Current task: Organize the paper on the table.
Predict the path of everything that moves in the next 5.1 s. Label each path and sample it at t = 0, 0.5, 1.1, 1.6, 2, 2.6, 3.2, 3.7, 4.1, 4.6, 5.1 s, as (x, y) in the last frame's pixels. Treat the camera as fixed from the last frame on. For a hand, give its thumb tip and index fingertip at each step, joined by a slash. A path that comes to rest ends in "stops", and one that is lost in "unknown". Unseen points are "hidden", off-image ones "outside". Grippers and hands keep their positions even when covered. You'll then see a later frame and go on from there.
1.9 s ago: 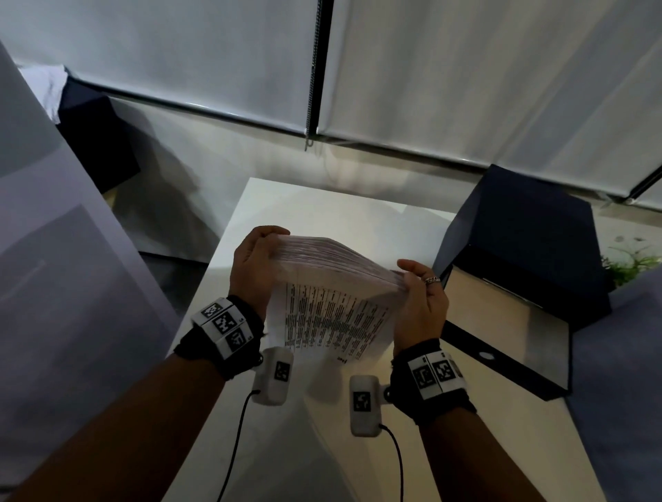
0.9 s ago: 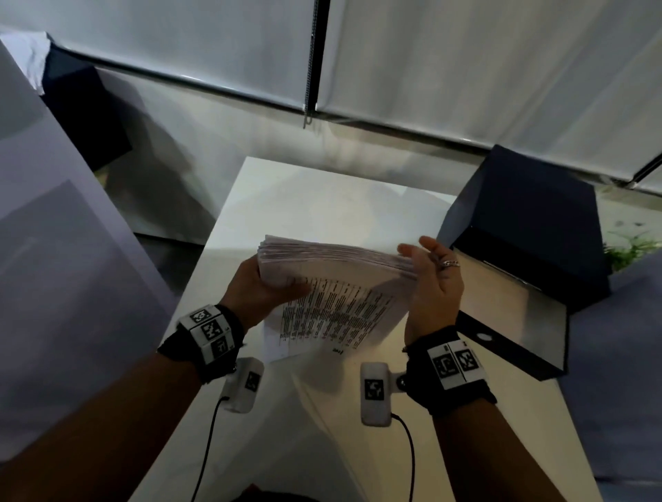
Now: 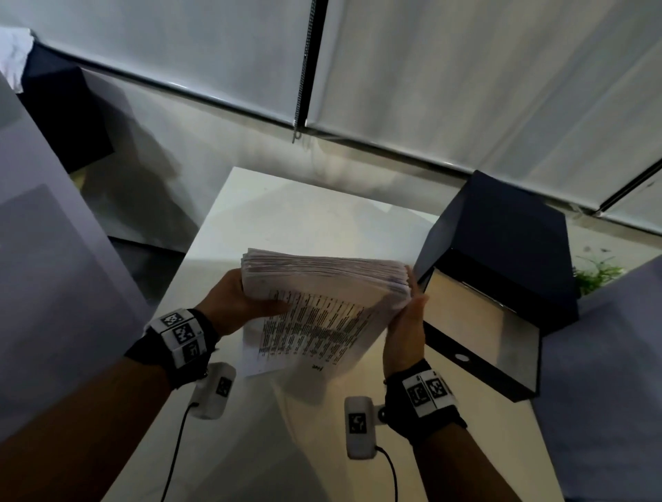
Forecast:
stack of printed papers: (321, 311) (318, 301) (317, 302) (312, 298) (318, 306) (320, 305) (320, 297) (321, 293) (327, 299) (322, 310) (322, 302)
left hand: (290, 307)/(289, 277) (285, 284)/(276, 282) (286, 311)/(278, 290) (281, 285)/(277, 264) (287, 277)/(270, 244) (277, 293)/(277, 273) (251, 274)/(270, 275) (266, 235)/(275, 219) (297, 273)/(289, 240) (294, 273)/(283, 258) (276, 233)/(279, 229)
right hand: (424, 291)/(400, 268) (341, 304)/(355, 294) (334, 310)/(375, 286) (342, 297)/(372, 263) (354, 310)/(371, 285) (346, 318)/(365, 287) (342, 320)/(362, 294) (346, 318)/(365, 290) (353, 307)/(366, 287) (389, 273)/(395, 268) (393, 268)/(404, 258)

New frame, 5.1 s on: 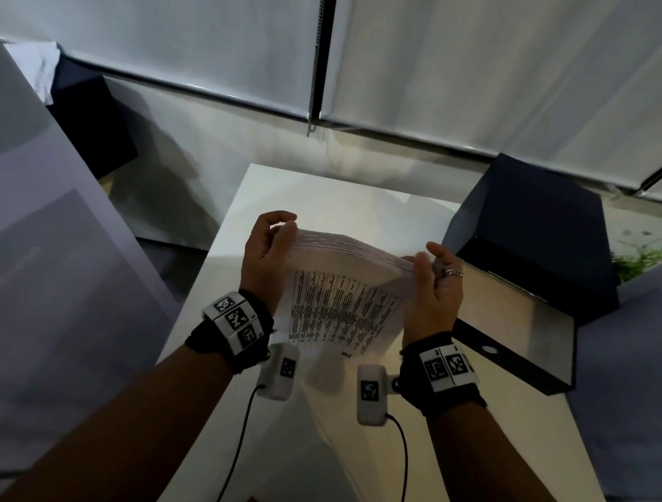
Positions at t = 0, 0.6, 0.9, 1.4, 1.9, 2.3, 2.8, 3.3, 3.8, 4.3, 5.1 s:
stack of printed papers: (341, 295) (340, 308) (332, 283) (340, 237) (354, 277) (343, 288) (351, 300) (354, 289) (355, 288) (346, 306) (342, 305)
left hand: (293, 227)/(296, 223) (345, 272)/(354, 233) (339, 239)/(318, 234) (260, 226)/(264, 218) (291, 294)/(243, 266) (313, 265)/(306, 253) (320, 272)/(294, 249) (300, 222)/(301, 212) (307, 216)/(312, 210) (328, 260)/(325, 261) (318, 278)/(298, 241)
right hand: (414, 258)/(425, 248) (359, 299)/(371, 286) (381, 268)/(404, 255) (387, 274)/(448, 292) (384, 285)/(396, 270) (380, 293)/(389, 286) (404, 280)/(425, 273) (437, 263)/(443, 245) (440, 263)/(446, 246) (389, 302)/(410, 286) (437, 264)/(432, 257)

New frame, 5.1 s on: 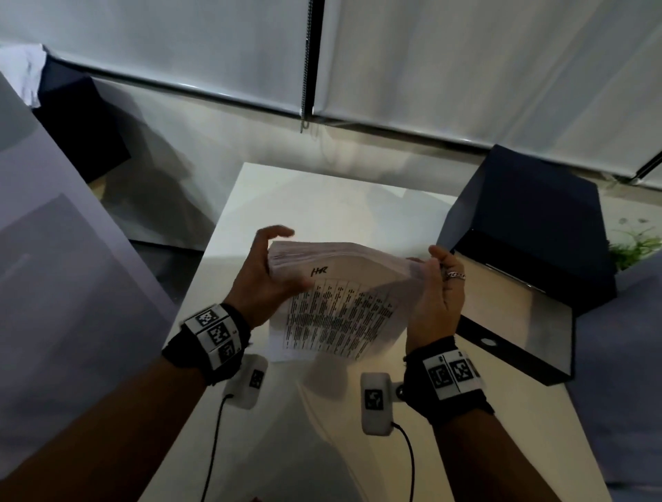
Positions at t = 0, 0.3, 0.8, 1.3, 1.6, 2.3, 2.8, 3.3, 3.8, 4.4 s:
stack of printed papers: (339, 302) (344, 304) (337, 297) (340, 290) (344, 294) (340, 290) (336, 289) (346, 294) (344, 315) (349, 297)
left hand: (314, 275)/(293, 239) (316, 292)/(313, 268) (308, 264)/(309, 256) (318, 287)/(303, 265) (314, 298)/(308, 277) (309, 287)/(306, 264) (309, 261)/(305, 253) (317, 271)/(298, 242) (317, 284)/(300, 241) (316, 267)/(299, 245)
right hand: (434, 258)/(429, 251) (441, 274)/(434, 258) (372, 287)/(395, 262) (368, 297)/(401, 271) (369, 298)/(407, 264) (381, 273)/(429, 232) (373, 266)/(397, 245) (376, 300)/(396, 277) (382, 305)/(388, 300) (386, 281)/(408, 269)

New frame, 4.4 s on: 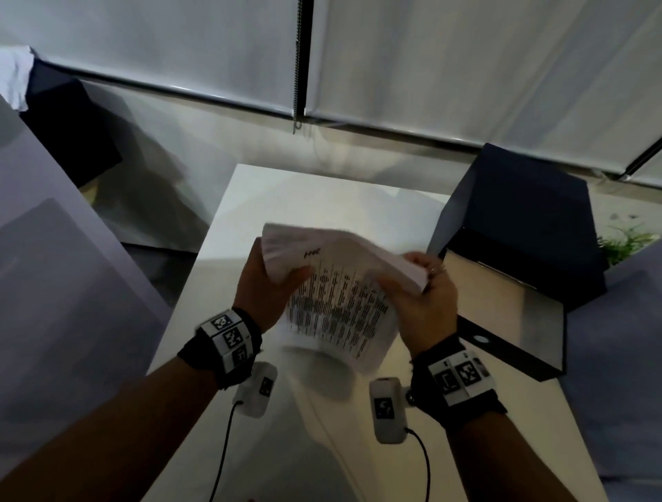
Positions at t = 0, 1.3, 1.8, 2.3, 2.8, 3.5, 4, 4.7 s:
stack of printed papers: (339, 297) (333, 287) (334, 300) (327, 306) (320, 307) (322, 304) (323, 301) (325, 290)
left hand: (307, 268)/(289, 246) (304, 237)/(290, 234) (300, 283)/(290, 271) (299, 316)/(294, 293) (294, 311)/(290, 288) (293, 296)/(289, 277) (294, 280)/(267, 251) (294, 280)/(252, 219)
right hand: (376, 280)/(397, 268) (367, 284)/(375, 272) (364, 305)/(377, 292) (368, 306)/(398, 286) (401, 287)/(428, 259) (351, 294)/(399, 262) (356, 309)/(374, 293) (358, 307)/(371, 289)

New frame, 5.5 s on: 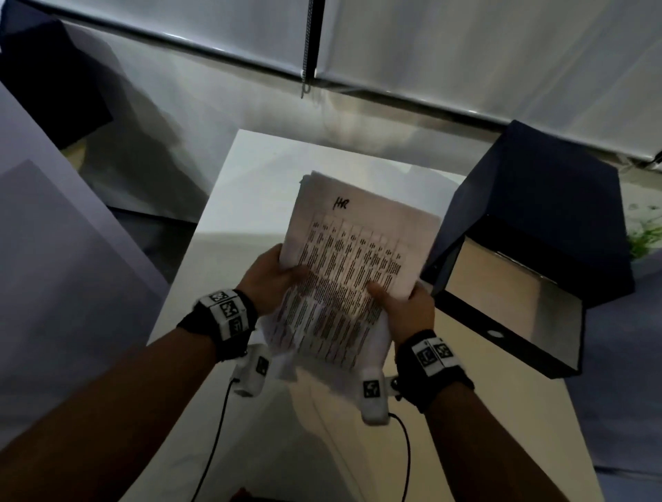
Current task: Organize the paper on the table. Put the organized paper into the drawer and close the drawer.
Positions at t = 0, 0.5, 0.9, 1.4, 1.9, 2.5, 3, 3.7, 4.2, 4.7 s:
stack of printed papers: (344, 279) (320, 337) (316, 336) (347, 264) (335, 282) (340, 268) (303, 347) (396, 320) (510, 339) (526, 308)
left hand: (309, 268)/(303, 257) (290, 318)/(269, 306) (285, 316)/(274, 313) (288, 274)/(281, 257) (275, 215)/(281, 226) (295, 271)/(289, 259) (270, 313)/(261, 323) (352, 285)/(354, 275) (452, 324)/(467, 324) (476, 275)/(477, 276)
right hand: (369, 282)/(387, 277) (344, 344)/(366, 336) (338, 338)/(364, 333) (364, 295)/(377, 279) (421, 248)/(406, 249) (350, 304)/(364, 298) (338, 351)/(350, 346) (456, 351)/(453, 347) (555, 362)/(540, 375) (576, 339)/(557, 346)

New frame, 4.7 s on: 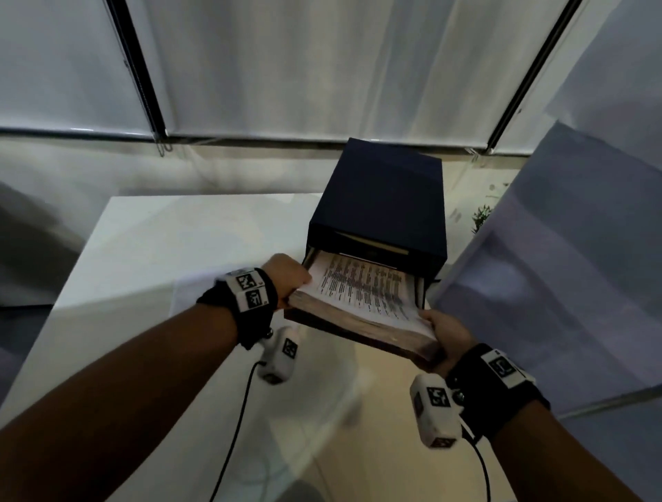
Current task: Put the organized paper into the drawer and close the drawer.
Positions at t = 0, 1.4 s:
left hand: (310, 279)/(310, 279) (311, 294)/(331, 273)
right hand: (415, 313)/(406, 324) (392, 318)/(390, 302)

